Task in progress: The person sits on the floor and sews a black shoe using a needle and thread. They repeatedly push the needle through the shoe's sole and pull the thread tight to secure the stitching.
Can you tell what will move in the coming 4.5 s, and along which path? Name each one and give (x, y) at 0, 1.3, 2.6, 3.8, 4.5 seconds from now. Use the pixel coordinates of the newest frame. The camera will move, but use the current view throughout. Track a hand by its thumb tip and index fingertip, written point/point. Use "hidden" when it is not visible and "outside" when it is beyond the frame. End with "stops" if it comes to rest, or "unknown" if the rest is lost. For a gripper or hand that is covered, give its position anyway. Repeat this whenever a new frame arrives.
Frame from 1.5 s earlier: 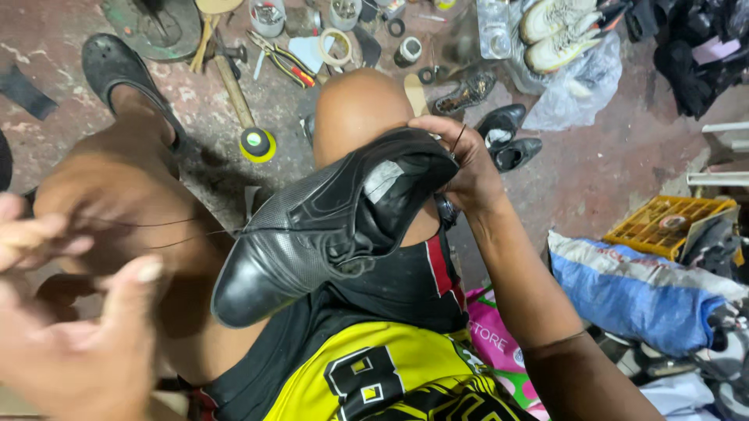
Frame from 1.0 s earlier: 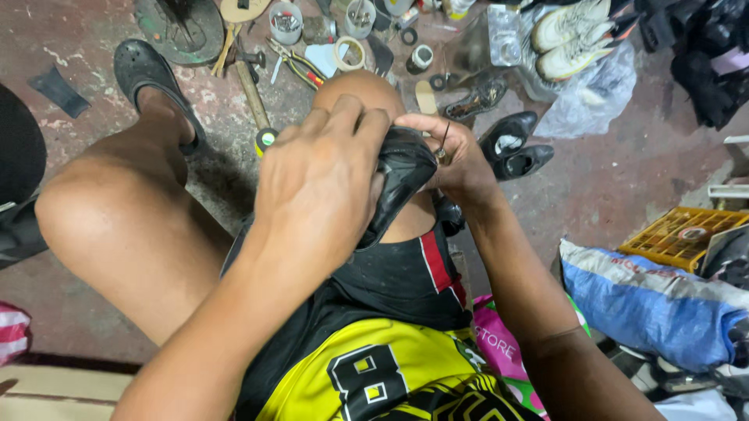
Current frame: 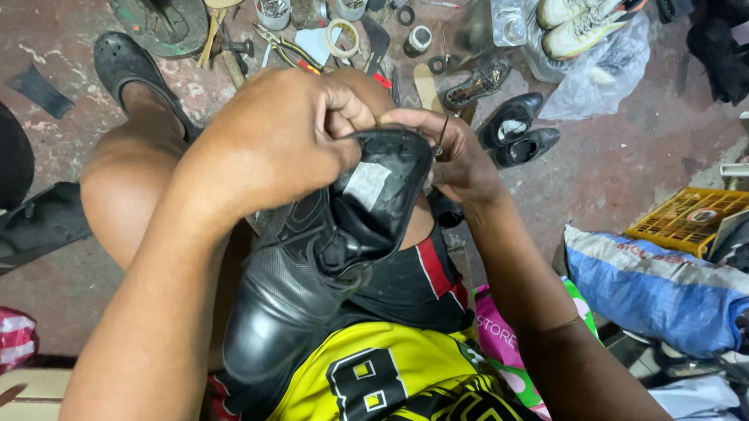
black leather lace-up shoe: (328, 246) (358, 261) (333, 211) (322, 209) (324, 229)
wooden-handled stitching awl: (438, 152) (436, 155) (400, 204) (432, 188) (428, 149)
black sewing thread: (444, 130) (440, 136) (375, 206) (391, 196) (374, 191)
left hand: (349, 155)/(360, 138) (395, 161)/(371, 129) (329, 224)/(335, 223) (322, 228)/(327, 219) (329, 250)/(323, 262)
right hand: (421, 182)/(390, 122) (423, 182)/(385, 131) (357, 234)/(345, 164) (417, 192)/(419, 202) (399, 174)/(403, 197)

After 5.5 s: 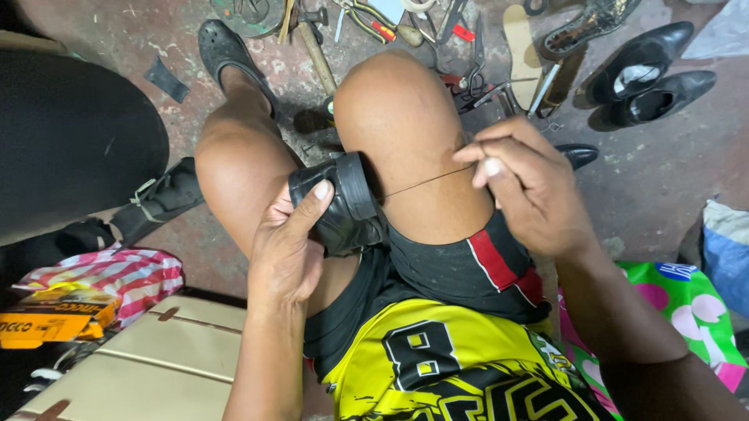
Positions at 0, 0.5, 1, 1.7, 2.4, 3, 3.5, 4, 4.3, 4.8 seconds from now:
wooden-handled stitching awl: (410, 169) (384, 182) (389, 169) (376, 202) (384, 213) (382, 210) (393, 198) (396, 210) (393, 219) (389, 223)
black sewing thread: (424, 182) (417, 184) (409, 185) (479, 163) (466, 173) (474, 172) (468, 170) hidden hidden hidden
left hand: (325, 188)/(332, 176) (340, 200)/(340, 184) (355, 222)/(348, 196) (331, 216)/(333, 195) (349, 231)/(341, 205) (351, 226)/(345, 205) (367, 217)/(364, 203) (361, 230)/(358, 211) (369, 239)/(363, 225) (371, 238)/(365, 219)
right hand: (488, 162)/(461, 156) (416, 199)/(389, 174) (422, 186)/(393, 156) (418, 216)/(386, 194) (425, 236)/(401, 205) (425, 236)/(398, 200) (436, 231)/(404, 195) (425, 220)/(406, 199) (407, 222)/(421, 214) (399, 225)/(425, 219)

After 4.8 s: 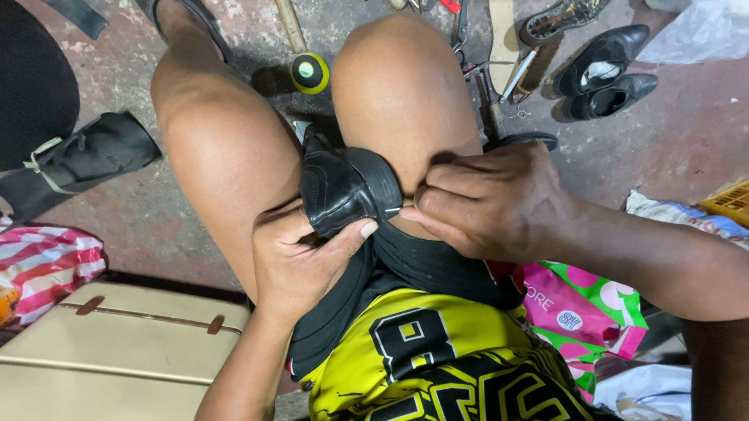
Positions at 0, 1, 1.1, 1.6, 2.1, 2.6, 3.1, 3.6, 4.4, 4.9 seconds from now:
black leather lace-up shoe: (346, 185) (350, 190) (349, 192) (347, 188) (349, 187) (348, 185) (349, 186) (347, 185) (341, 182) (345, 203)
wooden-handled stitching awl: (398, 210) (391, 223) (390, 225) (399, 209) (409, 201) (403, 206) (397, 212) (393, 214) (386, 219) (403, 312)
left hand: (371, 225)/(365, 204) (375, 228)/(367, 212) (374, 229)/(367, 212) (375, 227)/(370, 205) (375, 225)/(369, 206) (375, 224)/(369, 205) (377, 223)/(371, 206) (377, 222)/(369, 207) (373, 219)/(367, 205) (356, 235)/(349, 237)
right hand: (408, 213)/(440, 207) (400, 225)/(421, 217) (402, 226)/(425, 218) (415, 217)/(426, 206) (408, 215)/(442, 192) (455, 228)/(423, 209) (429, 231)/(416, 214) (424, 219)/(417, 212) (400, 225)/(403, 209) (421, 192)/(366, 209)

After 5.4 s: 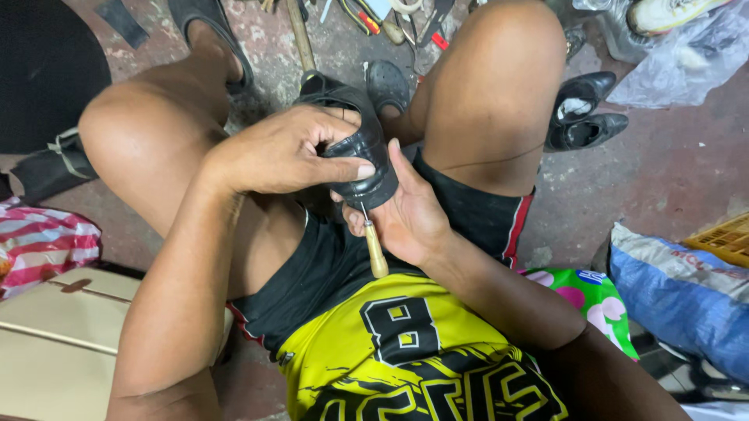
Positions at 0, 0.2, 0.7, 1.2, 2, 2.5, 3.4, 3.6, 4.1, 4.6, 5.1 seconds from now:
black leather lace-up shoe: (355, 140) (357, 139) (353, 142) (363, 122) (275, 142) (295, 151) (360, 167) (363, 166) (363, 177) (358, 175) (365, 170)
wooden-handled stitching awl: (374, 246) (377, 239) (379, 236) hidden hidden hidden (458, 227) (457, 225) (428, 217) (425, 200) (426, 198)
black sewing thread: (497, 160) (497, 160) (497, 160) (497, 160) (497, 160) (497, 160) (497, 160) (497, 160) (469, 133) (463, 138) (461, 139)
left hand: (363, 176)/(348, 168) (364, 171)/(360, 170) (359, 173)/(355, 175) (405, 321)/(392, 292) (159, 289)/(145, 266) (358, 293)/(363, 258) (363, 230)/(363, 227) (368, 208)/(379, 186) (361, 210)/(375, 197) (361, 209)/(367, 202) (359, 207)/(369, 196)
right hand: (399, 139)/(342, 162) (397, 128)/(339, 153) (394, 135)/(342, 160) (443, 160)/(393, 168) (440, 200)/(387, 189) (422, 185)/(372, 182) (419, 171)/(394, 198) (425, 185)/(397, 164) (435, 219)/(425, 221) (429, 205)/(428, 198) (429, 206)/(428, 191)

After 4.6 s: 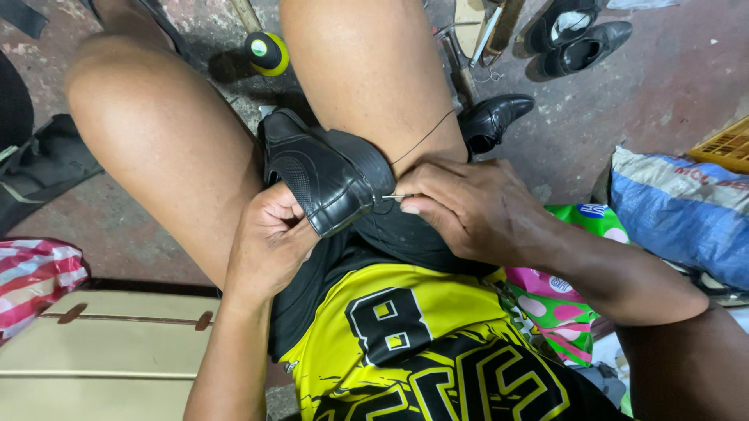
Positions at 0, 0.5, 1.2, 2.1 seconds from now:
wooden-handled stitching awl: (400, 196) (401, 193) (389, 175) (425, 140)
black sewing thread: (421, 140) (424, 139) (423, 123) (396, 153)
left hand: (333, 212)/(338, 202) (329, 211)/(337, 198) (330, 204)/(339, 188) (299, 194)/(309, 181)
right hand: (405, 203)/(404, 193) (406, 202)/(402, 184) (379, 193)/(412, 168) (421, 155)/(483, 139)

